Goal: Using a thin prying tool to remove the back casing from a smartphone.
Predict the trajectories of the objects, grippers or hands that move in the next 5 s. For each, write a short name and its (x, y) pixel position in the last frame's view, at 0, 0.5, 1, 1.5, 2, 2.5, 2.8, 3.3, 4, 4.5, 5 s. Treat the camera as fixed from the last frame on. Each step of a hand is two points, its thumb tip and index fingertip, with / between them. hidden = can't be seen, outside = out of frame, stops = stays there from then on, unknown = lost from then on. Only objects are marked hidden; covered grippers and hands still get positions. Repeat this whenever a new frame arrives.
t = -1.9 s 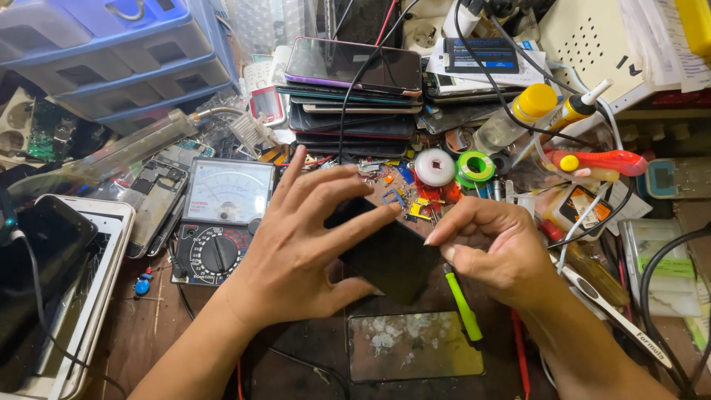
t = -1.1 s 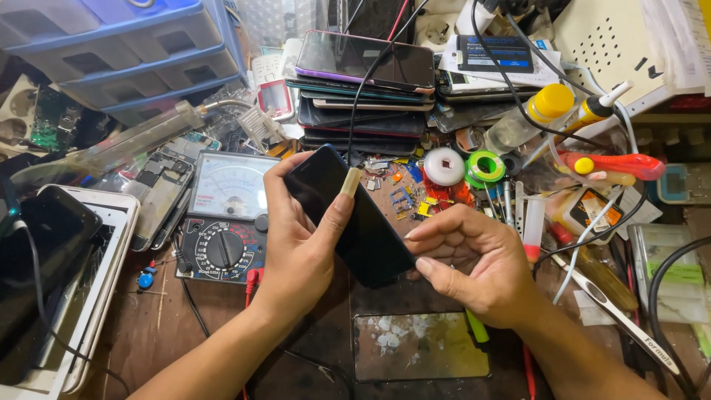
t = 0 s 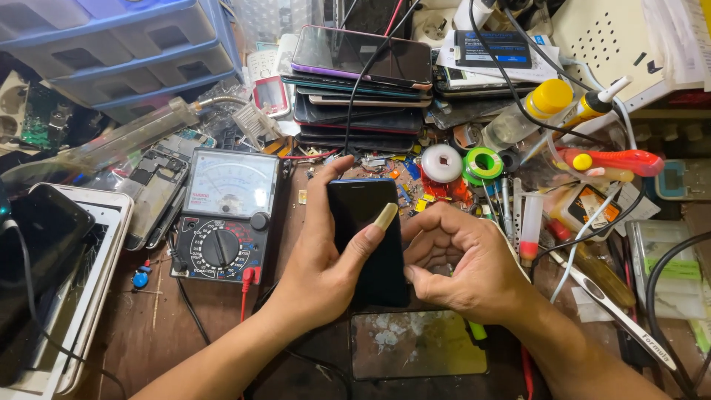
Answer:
black smartphone with blue frame: (368, 242) (376, 255) (379, 260) (383, 267) (386, 275) (381, 281) (381, 267) (352, 202) (377, 261) (376, 242) (375, 240)
left hand: (376, 225)/(351, 164) (380, 230)/(369, 176) (384, 235)/(373, 185) (387, 242)/(379, 192) (396, 250)/(389, 201) (397, 257)/(398, 203) (390, 238)/(388, 195) (330, 191)/(305, 164) (391, 251)/(390, 221) (385, 222)/(371, 202) (379, 219)/(366, 200)
right hand: (403, 277)/(402, 243) (408, 271)/(404, 221) (412, 267)/(396, 190) (416, 254)/(401, 200) (425, 237)/(414, 212) (432, 240)/(420, 223) (436, 224)/(417, 200) (399, 262)/(394, 202) (422, 231)/(408, 197) (402, 264)/(406, 187) (399, 278)/(406, 185)

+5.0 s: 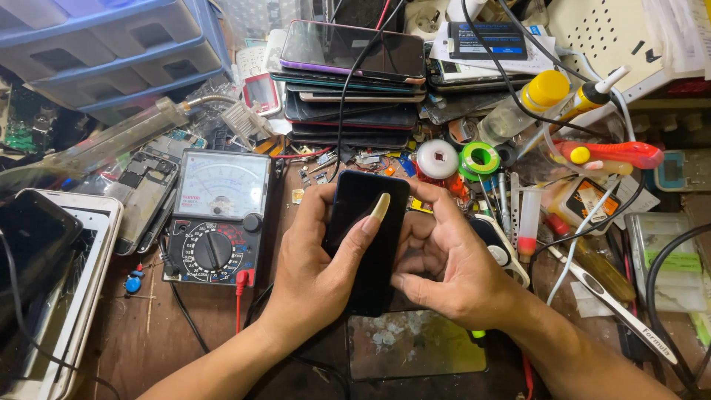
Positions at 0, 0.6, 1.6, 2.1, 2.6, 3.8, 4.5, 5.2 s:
black smartphone with blue frame: (366, 242) (361, 242) (365, 250) (375, 256) (377, 260) (374, 262) (360, 243) (348, 238)
left hand: (369, 221)/(356, 202) (367, 218)/(354, 199) (368, 224)/(358, 205) (377, 231)/(368, 207) (381, 237)/(372, 210) (379, 241)/(374, 206) (358, 218)/(349, 198) (344, 213)/(334, 189)
right hand: (390, 280)/(397, 185) (395, 263)/(400, 184) (400, 264)/(401, 183) (411, 248)/(414, 196) (424, 232)/(421, 201) (427, 228)/(424, 210) (390, 278)/(399, 171) (386, 301)/(378, 216)

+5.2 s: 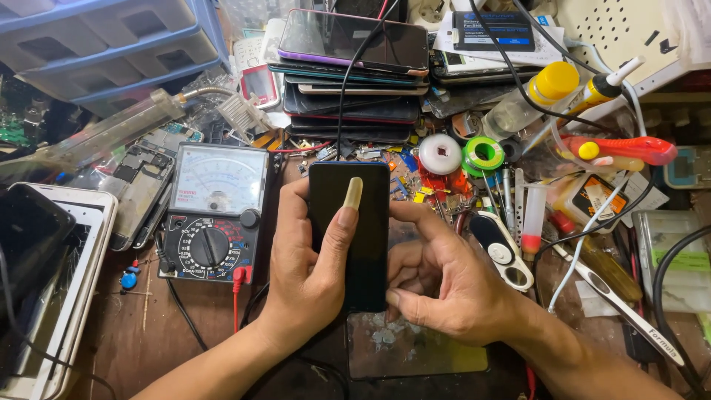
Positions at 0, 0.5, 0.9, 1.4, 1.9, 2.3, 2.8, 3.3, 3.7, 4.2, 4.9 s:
black smartphone with blue frame: (349, 237) (339, 227) (333, 225) (326, 223) (331, 226) (338, 233) (361, 252) (374, 262) (371, 263) (357, 269) (361, 182)
left hand: (345, 212)/(335, 186) (330, 199)/(324, 177) (319, 197)/(317, 181) (307, 193)/(314, 183) (317, 201)/(316, 187) (325, 206)/(323, 190) (357, 225)/(351, 208) (376, 242)/(373, 210) (376, 241)/(374, 212) (376, 254)/(370, 234) (325, 182)/(313, 162)
right hand: (388, 301)/(380, 214) (383, 297)/(366, 251) (385, 300)/(367, 242) (384, 297)/(367, 237) (384, 296)/(365, 243) (383, 299)/(367, 247) (395, 278)/(391, 238) (426, 237)/(416, 201) (432, 227)/(420, 208) (424, 248)/(414, 215) (444, 212)/(461, 169)

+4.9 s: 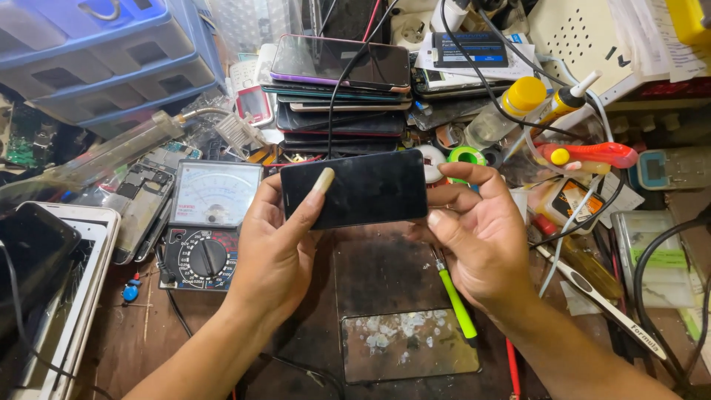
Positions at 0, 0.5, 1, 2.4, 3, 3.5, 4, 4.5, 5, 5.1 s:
black smartphone with blue frame: (353, 190) (322, 224) (325, 226) (333, 231) (323, 225) (327, 225) (321, 225) (322, 238) (336, 213) (336, 215)
left hand: (320, 191)/(309, 173) (335, 214)/(349, 176) (354, 217)/(359, 191) (361, 230)/(368, 205) (350, 218)/(357, 192) (356, 228)/(368, 204) (354, 226)/(364, 212) (354, 247)/(361, 217) (347, 211)/(343, 180) (340, 205)/(338, 169)
right hand: (433, 217)/(447, 176) (401, 254)/(404, 189) (398, 254)/(398, 199) (419, 240)/(414, 219) (398, 261)/(399, 204) (411, 245)/(411, 223) (407, 250)/(402, 239) (397, 276)/(403, 255) (386, 280)/(399, 239) (381, 280)/(390, 232)

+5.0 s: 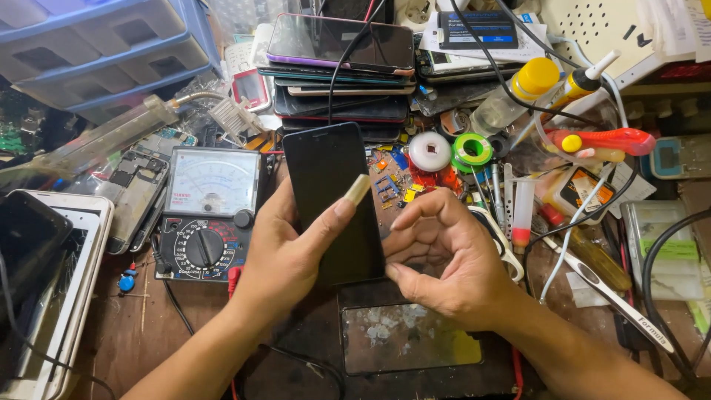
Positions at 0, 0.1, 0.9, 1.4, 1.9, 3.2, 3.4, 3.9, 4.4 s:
black smartphone with blue frame: (334, 204) (334, 206) (357, 233) (369, 243) (373, 249) (377, 255) (377, 257) (373, 253) (377, 258)
left hand: (346, 202)/(342, 169) (338, 196)/(336, 158) (367, 223)/(365, 199) (378, 235)/(379, 207) (383, 242)/(385, 216) (386, 250)/(391, 225) (388, 253)/(386, 239) (383, 247)/(390, 222) (389, 254)/(394, 229)
right hand: (386, 273)/(400, 231) (381, 273)/(391, 224) (390, 265)/(390, 228) (404, 252)/(409, 180) (413, 239)/(413, 186) (426, 223)/(422, 192) (430, 222)/(427, 198) (428, 217)/(422, 196) (437, 219)/(431, 204)

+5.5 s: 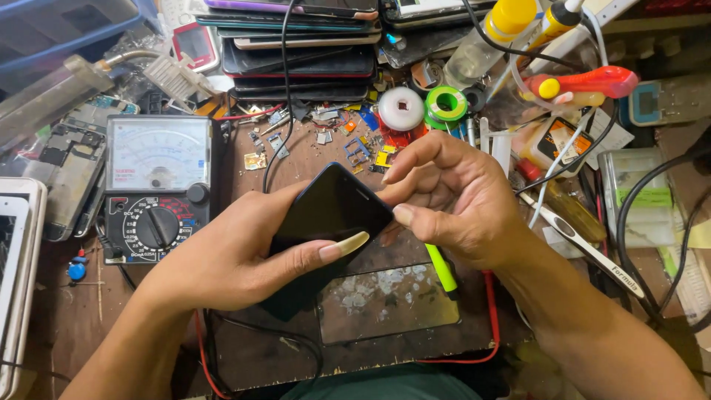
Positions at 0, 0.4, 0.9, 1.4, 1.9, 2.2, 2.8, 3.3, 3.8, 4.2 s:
black smartphone with blue frame: (320, 239) (321, 245) (320, 255) (318, 265) (316, 266) (316, 262) (317, 182) (319, 186) stops
left hand: (338, 252)/(325, 241) (337, 260)/(329, 247) (338, 268)/(330, 249) (338, 279)/(306, 262) (335, 283)/(300, 263) (346, 277)/(299, 253) (315, 173)/(278, 128) (328, 180)/(294, 146) (329, 184)/(289, 151) (330, 186)/(295, 155)
right hand: (396, 214)/(394, 181) (394, 227)/(396, 172) (393, 237)/(383, 177) (380, 244)/(372, 190) (387, 249)/(364, 193) (363, 246)/(345, 195) (380, 191)/(388, 148) (401, 197)/(377, 142) (397, 198)/(378, 148) (398, 187)/(386, 155)

